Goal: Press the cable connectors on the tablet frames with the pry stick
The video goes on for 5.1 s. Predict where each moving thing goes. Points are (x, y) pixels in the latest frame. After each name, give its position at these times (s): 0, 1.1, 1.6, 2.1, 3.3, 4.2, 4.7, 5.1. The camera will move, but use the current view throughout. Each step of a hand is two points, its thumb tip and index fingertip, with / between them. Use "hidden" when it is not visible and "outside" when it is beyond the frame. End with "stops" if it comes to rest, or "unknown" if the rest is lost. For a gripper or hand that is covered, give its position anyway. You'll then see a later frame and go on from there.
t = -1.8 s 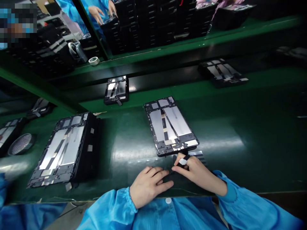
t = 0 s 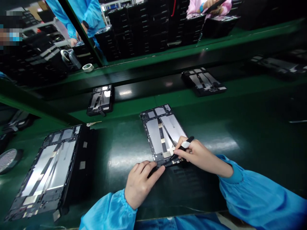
black pry stick with white tape: (183, 147) (191, 142) (189, 133) (200, 149) (174, 164) (172, 166) (187, 168) (192, 162)
black tablet frame with silver panels: (164, 133) (164, 133) (147, 131) (95, 108) stops
left hand: (154, 171)/(163, 167) (158, 172)/(165, 165) (127, 145)/(124, 136) (117, 117)/(117, 113) (163, 166)/(163, 166) (157, 173)/(164, 164) (158, 171)/(164, 164) (157, 170)/(164, 164)
right hand: (173, 150)/(177, 154) (179, 141)/(182, 146) (186, 130)/(179, 135) (191, 145)/(182, 139) (165, 163)/(159, 159) (169, 160)/(157, 156) (175, 167)/(172, 166) (181, 159)/(178, 161)

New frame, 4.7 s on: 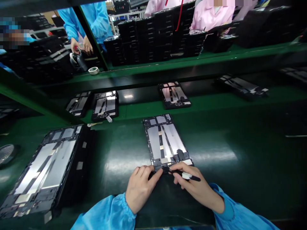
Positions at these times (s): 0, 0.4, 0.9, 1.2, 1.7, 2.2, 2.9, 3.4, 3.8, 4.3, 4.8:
black pry stick with white tape: (185, 175) (190, 169) (181, 178) (188, 181) (183, 189) (170, 150) (169, 151) (179, 153) (180, 154) (180, 155) (193, 146)
left hand: (156, 176)/(162, 169) (154, 176)/(161, 170) (154, 176)/(160, 171) (160, 202)/(168, 197) (166, 213)/(174, 208) (154, 179)/(158, 173) (153, 178)/(158, 173) (152, 177)/(160, 171) (153, 177)/(162, 171) (159, 178)/(164, 169) (160, 177)/(161, 167)
right hand: (173, 173)/(170, 172) (179, 166)/(176, 168) (171, 176)/(166, 175) (174, 183)/(175, 185) (173, 191)/(178, 196) (159, 157)/(165, 157) (160, 157)/(164, 157) (170, 154)/(173, 159) (171, 156)/(174, 161) (170, 156)/(173, 161) (184, 143)/(187, 148)

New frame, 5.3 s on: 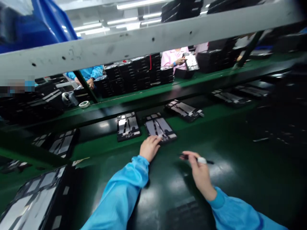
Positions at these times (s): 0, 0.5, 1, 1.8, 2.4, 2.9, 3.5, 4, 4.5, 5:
black pry stick with white tape: (197, 159) (178, 155) (178, 159) (188, 180) (163, 201) (163, 202) (161, 205) (173, 204) (179, 200) (180, 200)
black tablet frame with silver panels: (159, 128) (141, 121) stops
black tablet frame with silver panels: (128, 126) (132, 144) (137, 163) (155, 169) (155, 167) stops
right hand: (189, 153)/(183, 153) (172, 151)/(166, 149) (173, 156)/(168, 150) (177, 193)/(173, 166) (153, 201)/(146, 192) (154, 202)/(145, 192) (156, 201)/(144, 190) (163, 202)/(156, 197) (167, 199)/(163, 200) (170, 198)/(166, 199)

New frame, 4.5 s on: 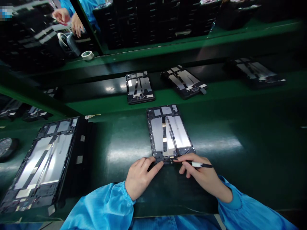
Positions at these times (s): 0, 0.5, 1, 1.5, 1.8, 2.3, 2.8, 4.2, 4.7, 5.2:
black pry stick with white tape: (194, 164) (195, 164) (185, 170) (195, 160) (194, 163) (184, 169) (179, 145) (185, 145) stops
left hand: (154, 167)/(161, 162) (153, 168)/(161, 162) (153, 168)/(161, 163) (164, 194)/(172, 187) (167, 192)/(171, 182) (168, 198)/(173, 188) (158, 172)/(162, 168) (153, 169)/(161, 163) (154, 168)/(163, 162) (158, 168)/(165, 160)
right hand: (181, 161)/(176, 161) (183, 161)/(178, 161) (174, 169)/(168, 167) (184, 161)/(181, 161) (181, 166)/(183, 167) (173, 173)/(177, 174) (167, 150)/(172, 150) (174, 147)/(177, 150) stops

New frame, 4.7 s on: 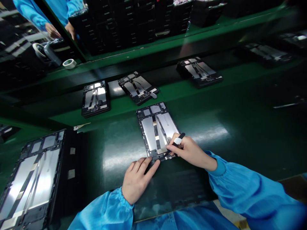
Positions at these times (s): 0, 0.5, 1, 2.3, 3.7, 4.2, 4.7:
black pry stick with white tape: (177, 142) (175, 142) (186, 133) (195, 125) (165, 166) stops
black tablet frame with silver panels: (158, 131) (158, 131) (162, 132) (122, 94) stops
black tablet frame with silver panels: (138, 88) (138, 88) (138, 88) (120, 93) (157, 134) stops
left hand: (150, 169)/(158, 161) (155, 168)/(160, 159) (157, 165)/(158, 155) (114, 93)/(111, 92) (153, 166)/(154, 166) (151, 168)/(153, 166) (145, 173)/(154, 164)
right hand: (166, 146)/(170, 149) (166, 147)/(170, 150) (178, 131)/(180, 137) (185, 122)/(180, 122) (157, 162)/(148, 158) (160, 161)/(147, 158) (158, 160)/(147, 156)

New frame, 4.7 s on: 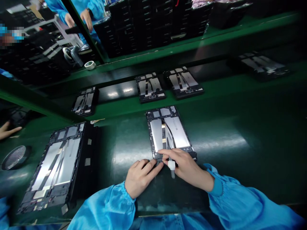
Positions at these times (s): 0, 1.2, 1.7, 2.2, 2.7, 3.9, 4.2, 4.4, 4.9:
black pry stick with white tape: (171, 165) (182, 169) (196, 171) (194, 170) (169, 143) (169, 143) (182, 146) stops
left hand: (154, 170)/(163, 163) (153, 169)/(160, 163) (174, 196)/(182, 192) (173, 195)/(182, 192) (155, 170)/(159, 166) (153, 171)/(161, 164) (153, 170)/(161, 164) stops
right hand: (166, 159)/(157, 153) (172, 168)/(166, 167) (184, 174)/(188, 177) (183, 172)/(188, 178) (159, 149)/(164, 151) (159, 148)/(164, 149) (172, 148)/(175, 152) stops

